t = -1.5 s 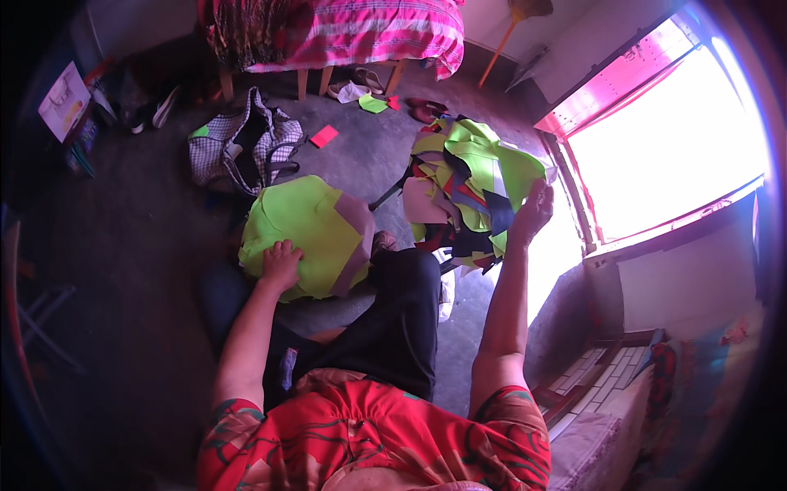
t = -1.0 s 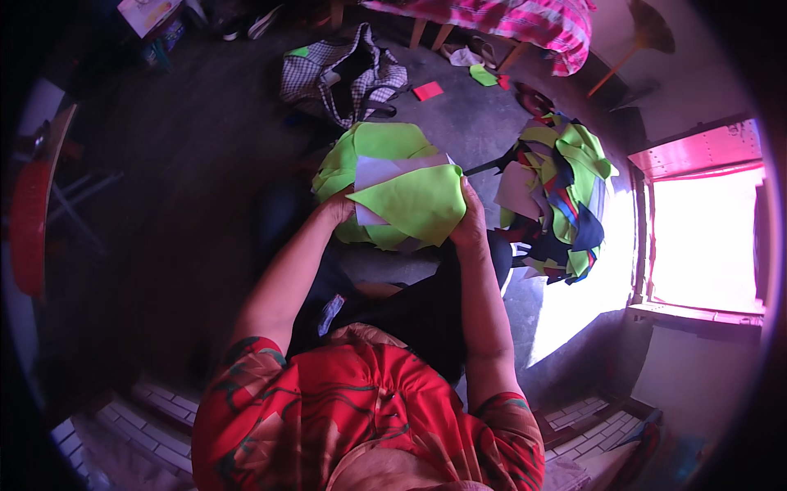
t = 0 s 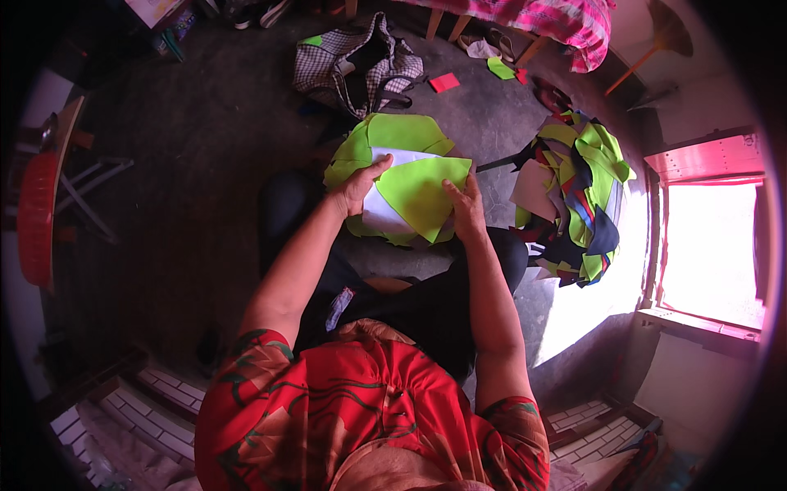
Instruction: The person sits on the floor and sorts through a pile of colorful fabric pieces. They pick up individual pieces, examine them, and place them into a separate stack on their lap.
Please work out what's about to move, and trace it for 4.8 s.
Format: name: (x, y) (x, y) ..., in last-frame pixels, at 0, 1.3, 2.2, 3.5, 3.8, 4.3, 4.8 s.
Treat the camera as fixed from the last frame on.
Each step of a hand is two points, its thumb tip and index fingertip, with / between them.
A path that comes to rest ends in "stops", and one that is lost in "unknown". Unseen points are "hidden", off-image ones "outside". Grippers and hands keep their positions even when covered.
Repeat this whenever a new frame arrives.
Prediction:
lime green triangular fabric piece: (424, 193) (439, 189) (472, 188) (436, 210) stops
white fabric piece: (387, 190) (396, 193) (359, 164) (361, 152) (359, 151) (362, 161) (362, 161)
left hand: (390, 155)/(406, 164) (397, 157)/(413, 163) (334, 149)/(305, 125) (379, 200)/(383, 172) (383, 197)/(388, 171) (402, 235)/(421, 210) (393, 236)/(416, 208)
right hand: (448, 181)/(451, 168) (485, 172)/(478, 174) (502, 173)/(493, 177) (479, 199)/(489, 187) (473, 200)/(473, 190) (434, 212)/(442, 206) (434, 206)/(442, 192)

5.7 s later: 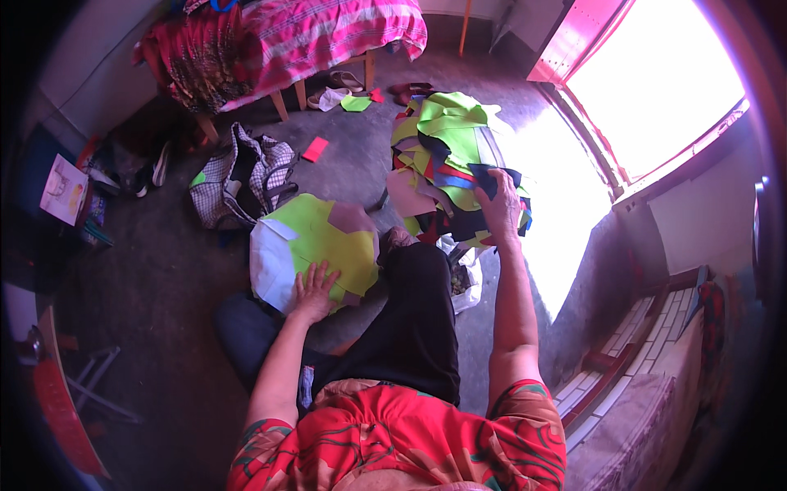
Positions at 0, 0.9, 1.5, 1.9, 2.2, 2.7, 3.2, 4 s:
large lime green fabric piece: (453, 120) (453, 120) (455, 122) (458, 124) (480, 130) (484, 105) (327, 255) (300, 278)
large pale pink fabric piece: hidden hidden hidden hidden hidden (485, 162) (371, 275) (342, 279)
small pale pink fabric square: hidden hidden hidden hidden hidden (529, 165) (383, 255) (348, 268)
right hand: (479, 191)/(491, 172) (489, 155)/(502, 148) (481, 136)/(487, 114) (490, 125)/(489, 124) (522, 113)/(522, 109) (522, 126)/(513, 112) (356, 225)/(342, 220) (323, 240)/(318, 235)

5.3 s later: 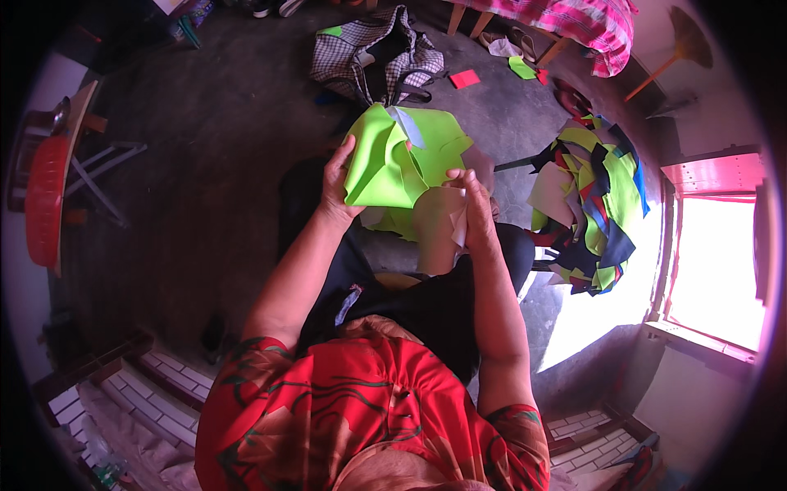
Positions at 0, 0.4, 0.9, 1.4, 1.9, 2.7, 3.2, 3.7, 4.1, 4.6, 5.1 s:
large lime green fabric piece: (384, 162) (394, 168) (411, 166) (423, 178) (381, 97) (400, 155) (401, 163) (403, 159) (397, 153) (389, 153) (389, 153)
large pale pink fabric piece: (438, 227) (428, 244) (434, 225) (434, 236) (463, 211) (472, 205) (477, 203) (479, 205) (473, 210) (448, 224) (419, 193)
small pale pink fabric square: (459, 225) (457, 227) (456, 230) (451, 233) (495, 225) (498, 223) (501, 225) (504, 226) (500, 230) (483, 237) (460, 235)
left hand: (351, 135)/(387, 127) (365, 140)/(402, 136) (369, 150)/(357, 144) (418, 188)/(419, 172) (389, 60)/(390, 59) (394, 223)/(399, 216) (398, 241)/(407, 233) (414, 218)/(421, 186) (409, 220)/(418, 189) (435, 209)/(436, 194) (400, 157)/(407, 150)
right hand: (468, 174)/(452, 175) (417, 203)/(411, 192) (462, 181)/(452, 178) (450, 186)/(446, 190) (522, 184)/(510, 183) (530, 185)/(517, 184) (535, 188)/(521, 189) (537, 190)/(525, 190) (529, 188)/(519, 183) (503, 185)/(490, 179) (456, 196)/(460, 179)

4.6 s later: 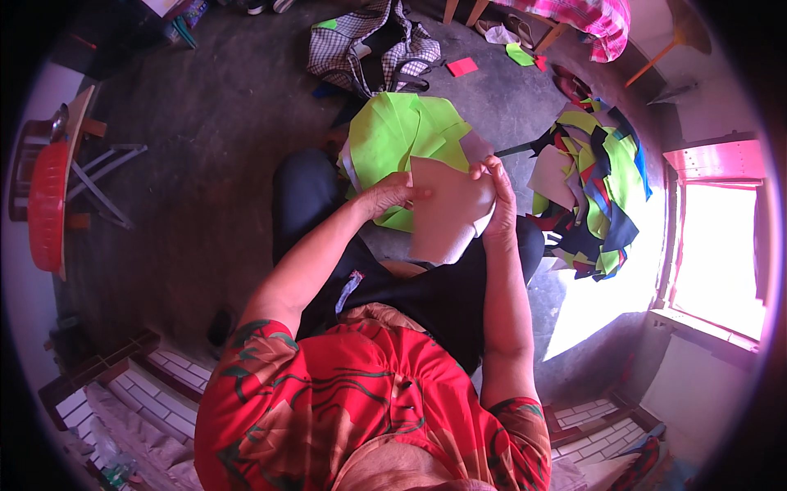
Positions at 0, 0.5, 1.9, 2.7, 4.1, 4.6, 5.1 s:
large pale pink fabric piece: (448, 209) (417, 179) (436, 180) (439, 176) (434, 187) stops
small pale pink fabric square: (483, 221) (460, 221) (497, 196) (470, 191) (443, 185) (468, 170) (467, 159)
left hand: (433, 194)/(435, 180) (397, 143)/(403, 136) (428, 240)/(437, 221) (427, 197)/(428, 174) (432, 188)/(430, 186) (421, 172)/(420, 169) (415, 171)/(414, 167)
right hand: (501, 168)/(488, 162) (454, 180)/(459, 164) (514, 167)/(521, 156) (489, 168)/(490, 157) (449, 176)/(451, 173) (473, 155)/(470, 149) (481, 158)/(494, 142)

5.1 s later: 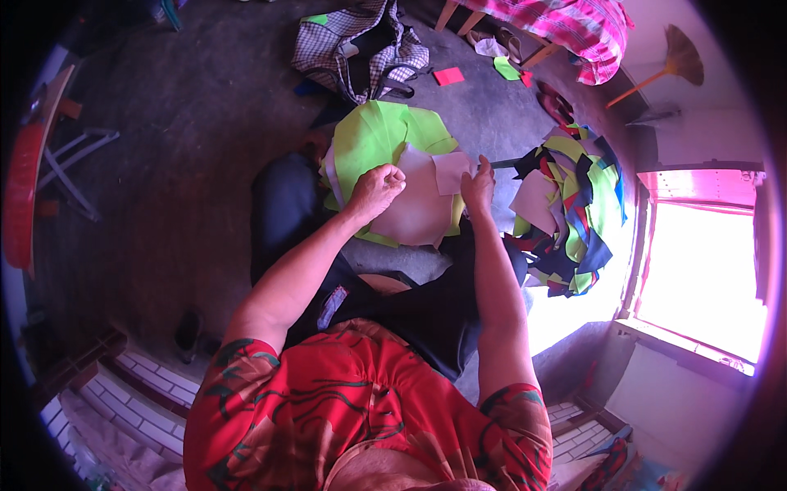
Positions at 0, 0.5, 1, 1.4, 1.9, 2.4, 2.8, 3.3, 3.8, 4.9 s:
bunch of black and green fabric: hidden hidden (603, 200) (603, 200) (603, 200) (603, 200) (603, 200) (601, 196) (605, 194) (621, 210)
left hand: (402, 185)/(401, 180) (394, 189)/(392, 183) (384, 194)/(383, 180) (380, 196)/(381, 184) (379, 196)/(379, 184) (381, 197)/(381, 185) (382, 200)/(382, 187) stops
right hand: (466, 174)/(480, 158) (424, 200)/(434, 172) (423, 192)/(435, 163) (537, 200)/(554, 185) (581, 232)/(602, 229) (601, 243)/(603, 236) (572, 207)/(595, 203) (591, 206)/(599, 204) (590, 206)/(597, 206) (627, 246)/(624, 233)

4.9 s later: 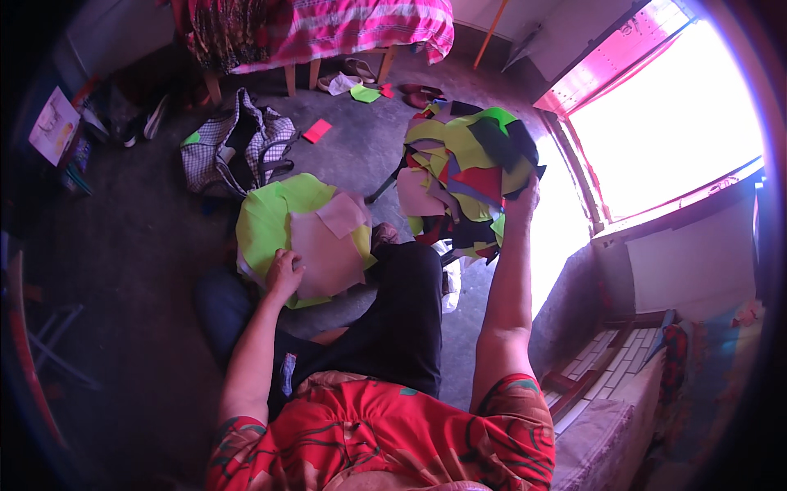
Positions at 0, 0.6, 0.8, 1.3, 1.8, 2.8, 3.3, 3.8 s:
bunch of black and green fabric: (504, 147) (460, 179) (459, 175) (466, 176) (452, 216) (373, 228) (402, 304) (381, 301)
lime green pointed fabric piece: hidden hidden hidden hidden hidden hidden (360, 269) (288, 201)
left hand: (303, 269)/(297, 259) (302, 269)/(297, 260) (301, 269)/(296, 260) (302, 270)/(296, 260) (301, 268)/(295, 258) (319, 264)/(320, 261) (324, 256)/(347, 273) (288, 251)/(278, 242)
right hand: (531, 172)/(523, 163) (467, 196)/(472, 190) (449, 200)/(464, 183) (477, 204)/(482, 189) (467, 210)/(461, 210) (436, 205)/(411, 191) (465, 273)/(455, 263) (425, 291)/(422, 277)

